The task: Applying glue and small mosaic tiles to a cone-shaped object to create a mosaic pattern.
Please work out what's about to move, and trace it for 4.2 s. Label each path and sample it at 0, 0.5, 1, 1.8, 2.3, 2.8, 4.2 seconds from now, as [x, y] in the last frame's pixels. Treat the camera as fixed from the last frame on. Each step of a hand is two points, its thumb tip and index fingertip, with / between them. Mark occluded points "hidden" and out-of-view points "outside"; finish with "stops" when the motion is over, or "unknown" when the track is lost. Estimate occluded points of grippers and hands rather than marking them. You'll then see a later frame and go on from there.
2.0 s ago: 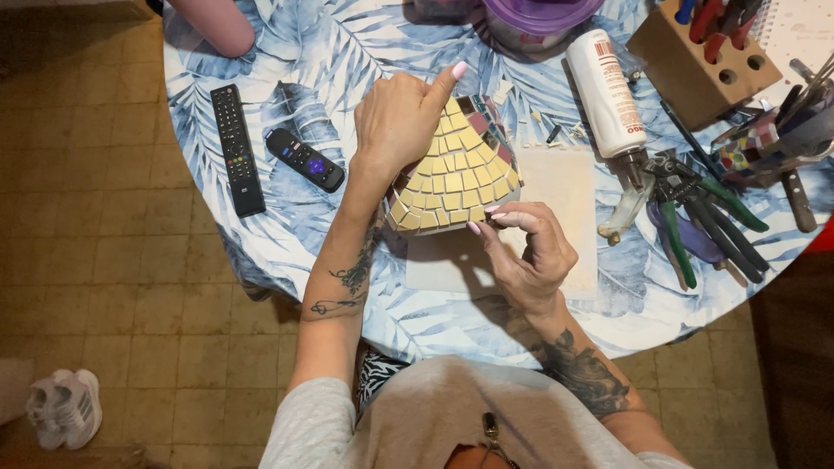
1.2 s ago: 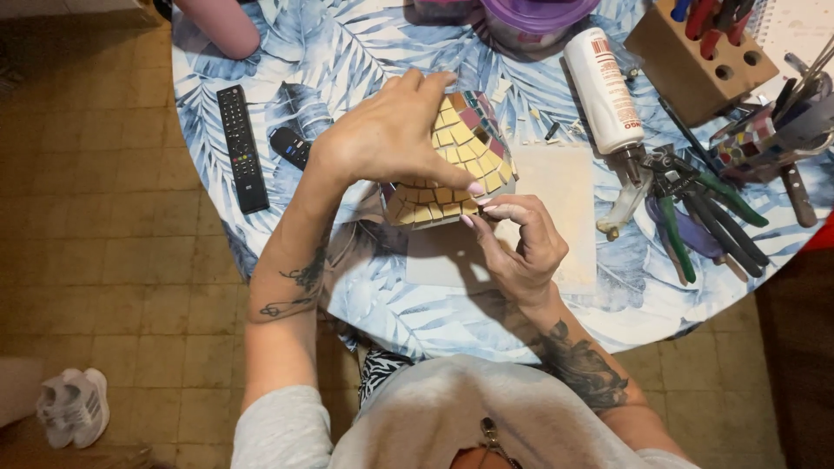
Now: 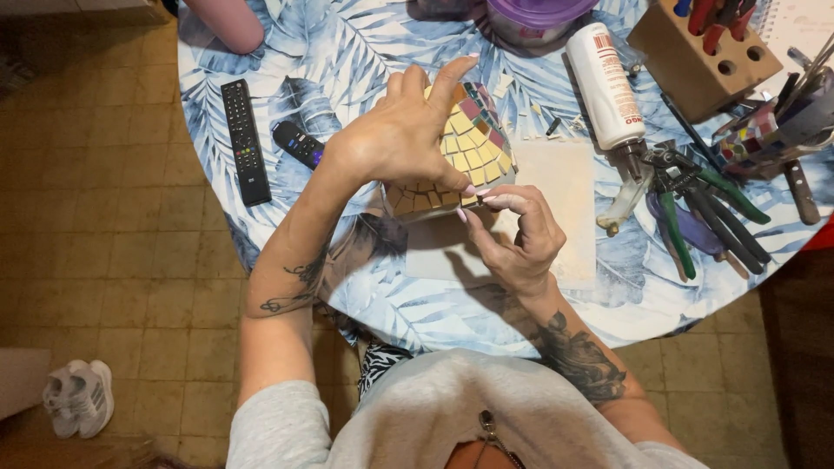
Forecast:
thin black craft tool: [691, 132] [691, 132] [691, 132] [691, 132] [691, 132] [691, 132] [533, 284]
right hand: [466, 206]/[491, 200] [466, 203]/[488, 203] [466, 203]/[488, 203] [466, 204]/[488, 202] [475, 206]/[487, 202] [511, 207]/[532, 195] [501, 257]/[500, 246]

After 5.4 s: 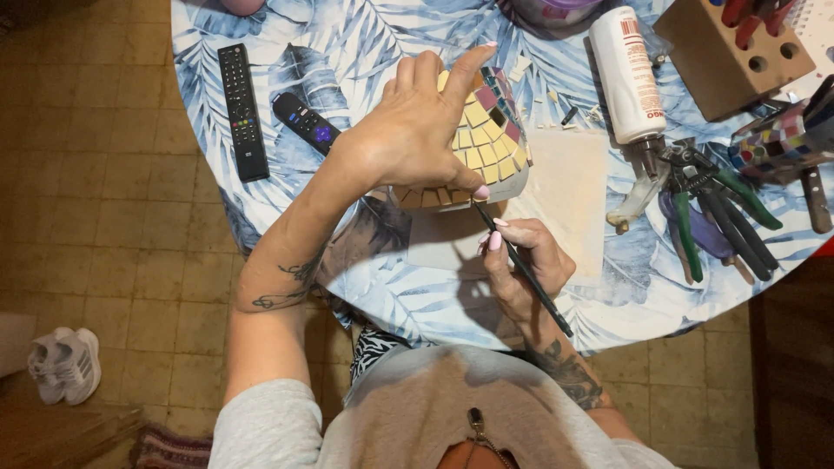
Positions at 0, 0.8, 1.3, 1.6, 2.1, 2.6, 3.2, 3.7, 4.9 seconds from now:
mosaic-covered cone-shaped pot: [464, 137] [465, 137] [466, 137] [467, 138] [467, 139] [457, 140] [448, 144] [454, 144] [444, 146]
small yellow mosaic tile: [477, 197] [478, 197] [478, 198] [479, 198] [479, 199] [476, 200] [473, 201] [479, 203] [459, 203]
thin black craft tool: [524, 270] [523, 269] [524, 269] [525, 270] [531, 269] [510, 280] hidden hidden hidden
right hand: [495, 234]/[500, 230] [497, 235]/[502, 231] [499, 236]/[504, 232] [501, 236]/[505, 232] [507, 234]/[513, 231] [489, 258]/[488, 237] [708, 117]/[726, 145] [488, 234]/[503, 196] [455, 215]/[454, 203]

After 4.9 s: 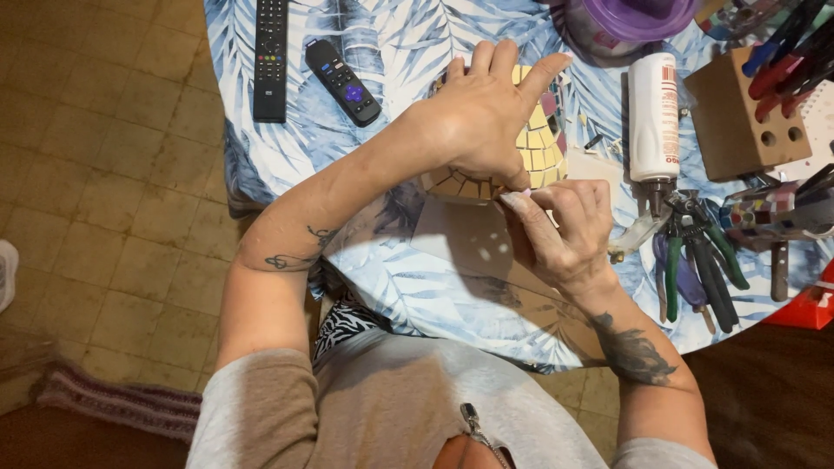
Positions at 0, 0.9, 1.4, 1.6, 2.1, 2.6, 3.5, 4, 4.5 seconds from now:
mosaic-covered cone-shaped pot: [499, 134] [501, 138] [508, 141] [506, 138] [501, 147] [475, 34] [437, 32] stops
small yellow mosaic tile: [503, 194] [522, 204] [529, 204] [534, 204] [559, 237] [582, 228] [591, 202] [560, 228] [564, 183]
green-handled tile nippers: [692, 245] [692, 245] [692, 245] [692, 245] [692, 245] [692, 245] [692, 245] [692, 245] [712, 237]
left hand: [525, 190]/[562, 55] [528, 197]/[569, 60] [597, 123]/[574, 21] [593, 62]/[532, 73] [576, 60]/[503, 104] outside/[500, 2] [500, 67]/[465, 47] [549, 230]/[547, 230] [571, 178]/[566, 177]
right hand: [503, 204]/[507, 191] [525, 200]/[547, 197] [524, 203]/[544, 198] [529, 204]/[549, 196] [552, 240]/[577, 233] [579, 229]/[598, 226] [584, 201]/[604, 199] [561, 234]/[571, 231] [693, 250]/[707, 257]

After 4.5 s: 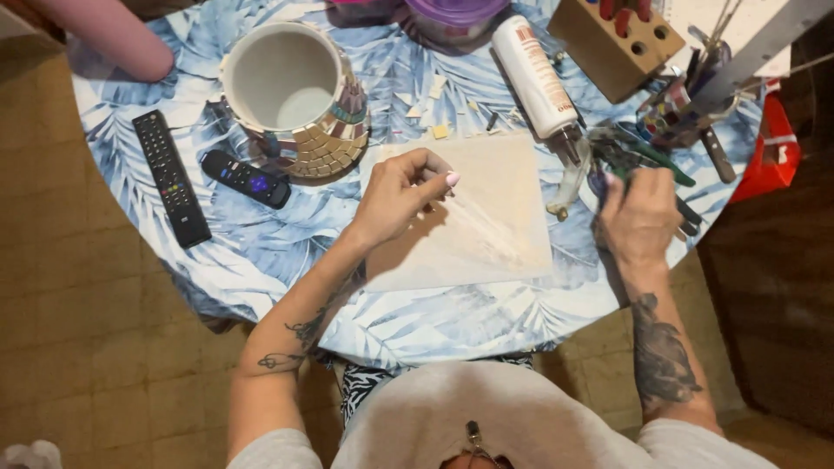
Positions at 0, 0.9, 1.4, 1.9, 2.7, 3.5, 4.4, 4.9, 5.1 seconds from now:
small yellow mosaic tile: [451, 186] [443, 166] [445, 126] [448, 121] [450, 122] [448, 115] [442, 210] [439, 204] [440, 203]
green-handled tile nippers: [631, 156] [636, 175] [510, 133] [507, 133] [511, 131] [506, 125] [500, 212] [499, 204] [499, 203]
left hand: [453, 180]/[451, 180] [439, 158]/[440, 161] [440, 120]/[439, 123] [442, 116]/[442, 120] [443, 113]/[446, 136] [439, 106]/[443, 128] [433, 201]/[442, 221] stops
right hand: [615, 178]/[631, 179] [607, 203]/[601, 192] [536, 156]/[527, 121] [533, 149]/[526, 121] [540, 144]/[530, 122] [533, 140]/[537, 125] [520, 216]/[531, 208] [516, 214]/[522, 197] [516, 215]/[520, 195]

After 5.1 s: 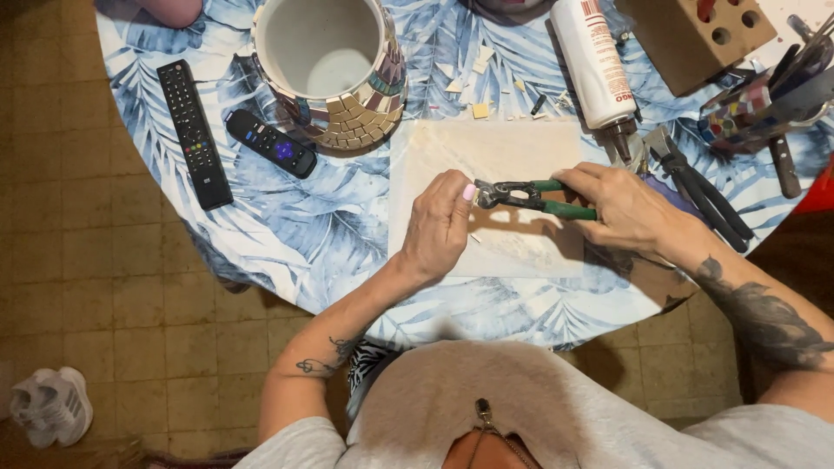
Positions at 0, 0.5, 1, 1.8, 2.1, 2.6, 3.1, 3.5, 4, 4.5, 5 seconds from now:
small yellow mosaic tile: [474, 194] [475, 198] [475, 199] [486, 210] [488, 213] [476, 211] [464, 208] [475, 209] [483, 212] stops
green-handled tile nippers: [534, 197] [534, 198] [535, 200] [552, 189] [527, 192] [511, 205] [541, 193] [540, 208] stops
left hand: [464, 186]/[472, 207] [466, 187]/[472, 209] [467, 189]/[475, 211] [484, 200]/[495, 219] [486, 204]/[498, 222] [488, 218]/[493, 238] [456, 199]/[461, 226] [467, 201]/[470, 226] [476, 204]/[478, 226] stops
right hand: [552, 212]/[558, 190] [557, 214]/[557, 190] [555, 212]/[559, 193] [506, 228]/[525, 199] [493, 216]/[511, 198] [481, 227]/[500, 198] [564, 219]/[559, 193] [571, 229]/[563, 204] [563, 227]/[563, 202] [565, 231]/[570, 209] [568, 230]/[580, 218]

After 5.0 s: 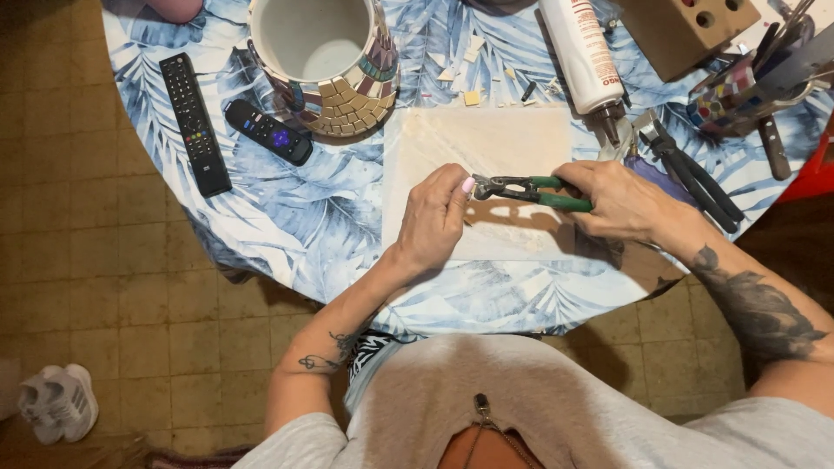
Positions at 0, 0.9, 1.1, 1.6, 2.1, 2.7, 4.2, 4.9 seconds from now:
small yellow mosaic tile: [472, 186] [472, 189] [472, 188] [474, 191] [497, 207] hidden hidden [368, 203]
green-handled tile nippers: [532, 190] [533, 192] [532, 192] [533, 197] [546, 182] [513, 199] [676, 159] [689, 159]
beige square work board: [478, 184] [478, 184] [478, 184] [478, 184] [478, 184] [478, 184] [478, 184] [494, 152]
left hand: [463, 176]/[469, 201] [467, 178]/[470, 203] [465, 178]/[470, 201] [465, 181]/[472, 203] [495, 206]/[484, 227] [493, 198]/[497, 215] [414, 202]/[415, 215] [353, 197]/[382, 198]
right hand: [557, 209]/[569, 197] [563, 212]/[558, 189] [560, 212]/[559, 192] [554, 210]/[554, 198] [496, 222]/[508, 207] [497, 198]/[516, 176] [638, 179]/[724, 175] [634, 167]/[627, 155]

